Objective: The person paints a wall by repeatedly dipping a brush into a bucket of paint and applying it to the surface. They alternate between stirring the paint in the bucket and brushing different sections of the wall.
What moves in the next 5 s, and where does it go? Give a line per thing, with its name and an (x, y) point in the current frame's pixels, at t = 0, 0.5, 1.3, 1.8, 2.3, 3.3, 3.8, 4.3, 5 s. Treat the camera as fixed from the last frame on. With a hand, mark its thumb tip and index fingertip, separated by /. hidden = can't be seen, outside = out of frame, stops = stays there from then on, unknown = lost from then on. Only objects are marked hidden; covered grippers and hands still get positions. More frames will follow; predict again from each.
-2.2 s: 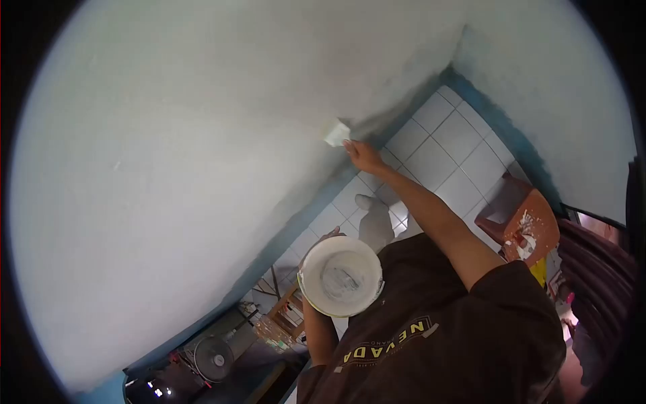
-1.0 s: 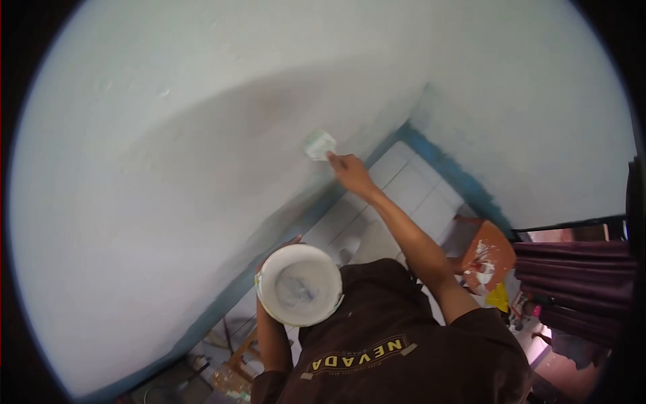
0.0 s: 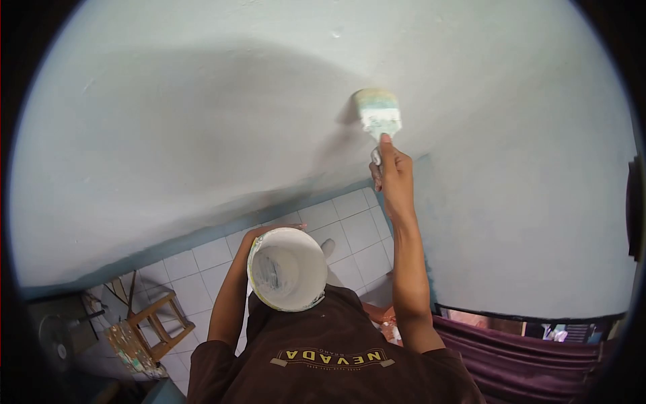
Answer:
wide paint brush: (381, 119) (346, 172) (368, 128) (330, 172) (352, 132) (332, 159) (321, 178) (374, 120) (372, 124)
small white paint bucket: (288, 269) (285, 268) (286, 264) (284, 263) stops
left hand: (298, 233)/(303, 227) (301, 223)/(302, 229) (297, 211)/(297, 220) (283, 206)/(285, 202) (284, 206)/(282, 208) (288, 208)/(280, 208) (285, 202)/(286, 223) (290, 201)/(284, 230) (295, 204)/(287, 229)
right hand: (385, 136)/(376, 168) (345, 189)/(346, 196) (361, 154)/(365, 159) (333, 183)/(338, 185) (342, 150)/(347, 153) (328, 174)/(333, 178) (326, 187)/(332, 189) (363, 147)/(367, 149) (362, 149)/(365, 153)

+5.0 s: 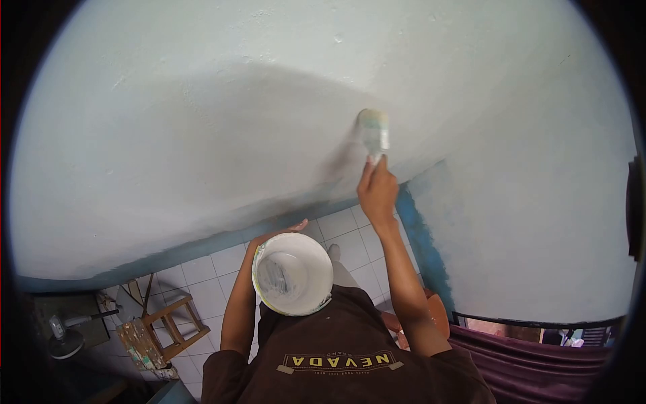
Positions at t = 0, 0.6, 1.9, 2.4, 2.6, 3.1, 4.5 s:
wide paint brush: (376, 136) (377, 150) (334, 180) (329, 175) (327, 187) (337, 142) (348, 174)
right hand: (367, 162)/(370, 166) (365, 176)/(369, 181) (333, 196)/(337, 200) (329, 191)/(336, 186) (330, 203)/(334, 200) (341, 162)/(339, 172) (351, 185)/(346, 197)

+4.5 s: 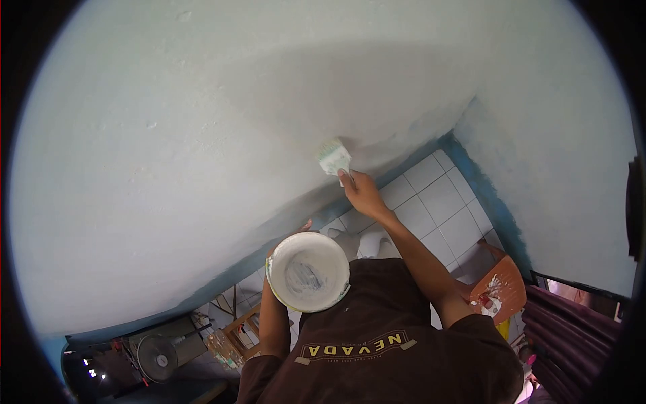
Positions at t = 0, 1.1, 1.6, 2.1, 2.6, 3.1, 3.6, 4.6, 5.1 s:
wide paint brush: (336, 161) (341, 162) (355, 126) (368, 159) (359, 186) (336, 277) (375, 257) (421, 263) (434, 264)
small white paint bucket: (308, 272) (308, 272) (307, 270) (312, 280) (312, 276) (329, 283) (377, 266) (421, 265) (422, 262)
left hand: (308, 224)/(312, 238) (310, 229)/(313, 243) (315, 230)/(318, 238) (320, 242)/(323, 248) (317, 228)/(319, 247) (347, 244)/(351, 258) (395, 226)/(401, 229) (438, 229)/(436, 236) (441, 218)/(436, 231)
right hand: (340, 173)/(345, 184) (347, 181)/(343, 166) (358, 149)/(358, 133) (372, 178)/(371, 166) (367, 193)/(365, 181) (361, 282)/(350, 275) (396, 261)/(393, 261) (438, 267)/(429, 269) (451, 268)/(443, 271)

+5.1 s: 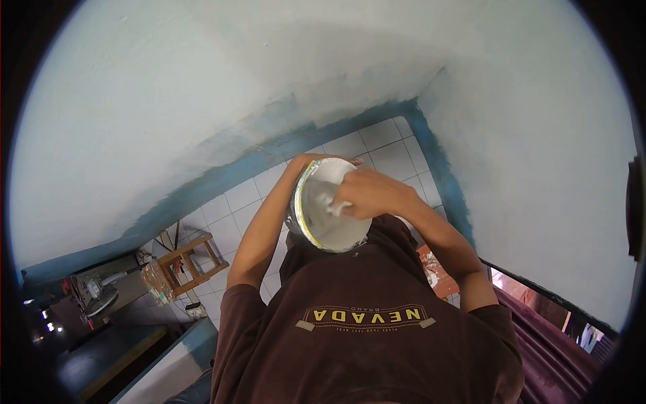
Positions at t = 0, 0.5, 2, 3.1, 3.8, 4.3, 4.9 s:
wide paint brush: (332, 205) (323, 213) (343, 189) (495, 46) (436, 27) outside outside
small white paint bucket: (330, 205) (328, 205) (319, 200) (297, 212) stops
left hand: (357, 162)/(353, 177) (352, 171)/(354, 178) (327, 156)/(336, 166) (285, 173)/(305, 172) (293, 164)/(307, 176) (304, 176)/(310, 196) (306, 183)/(309, 201)
right hand: (351, 214)/(342, 215) (339, 221)/(334, 222) (365, 194)/(365, 201) (492, 81)/(515, 64) (438, 70)/(445, 44) (437, 5)/outside (378, 18)/outside

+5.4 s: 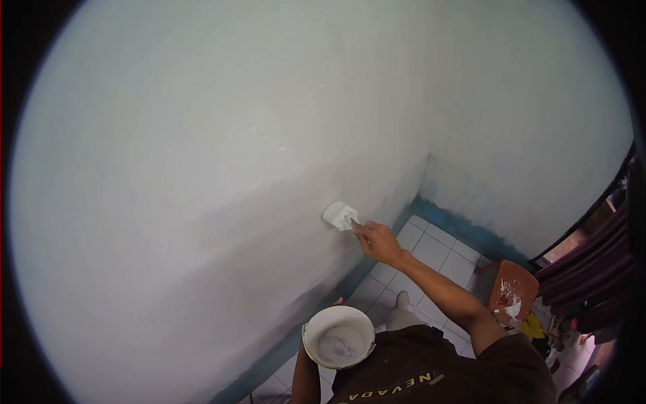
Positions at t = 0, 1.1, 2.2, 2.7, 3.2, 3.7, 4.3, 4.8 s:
wide paint brush: (342, 217) (310, 150) (342, 243) (331, 213) (360, 226) (343, 253) (324, 204) (356, 262)
left hand: (335, 302)/(346, 315) (330, 316)/(338, 303) (329, 315)/(340, 305) (332, 305)/(341, 312) (323, 303)/(333, 305) (334, 295)/(337, 306) (328, 301)/(335, 303) (334, 292)/(339, 303)
right hand: (359, 232)/(352, 217) (329, 183)/(321, 162) (353, 252)/(347, 242) (341, 233)/(336, 219) (370, 240)/(372, 246) (346, 259)/(350, 268) (339, 217)/(348, 238) (355, 262)/(361, 273)

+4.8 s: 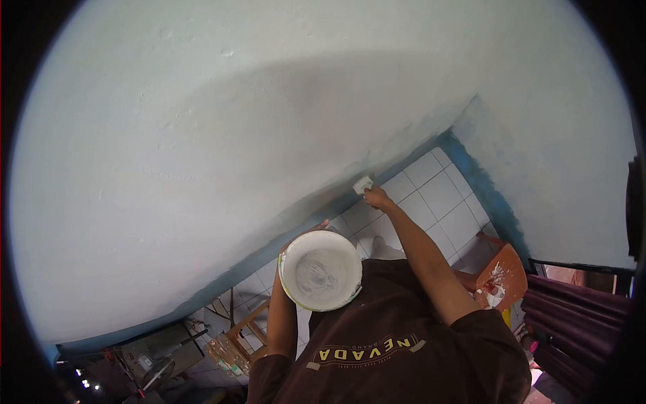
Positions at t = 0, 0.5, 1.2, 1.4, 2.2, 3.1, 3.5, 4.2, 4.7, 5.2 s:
wide paint brush: (363, 186) (333, 141) (343, 154) (344, 161) (342, 155) (367, 167) (379, 174) (378, 177) (353, 158) (354, 175)
left hand: (325, 223)/(326, 238) (321, 231)/(325, 239) (318, 241)/(324, 229) (317, 238)/(325, 233) (325, 227)/(330, 235) (323, 228)/(331, 229) (329, 220)/(328, 235) stops
right hand: (362, 185)/(365, 199) (341, 157)/(350, 175) (351, 171)/(357, 185) (350, 169)/(353, 178) (348, 166)/(351, 177) (371, 174)/(373, 183) (379, 179)/(383, 187) (378, 175)/(383, 188) (362, 172)/(364, 186) (356, 178)/(360, 189)

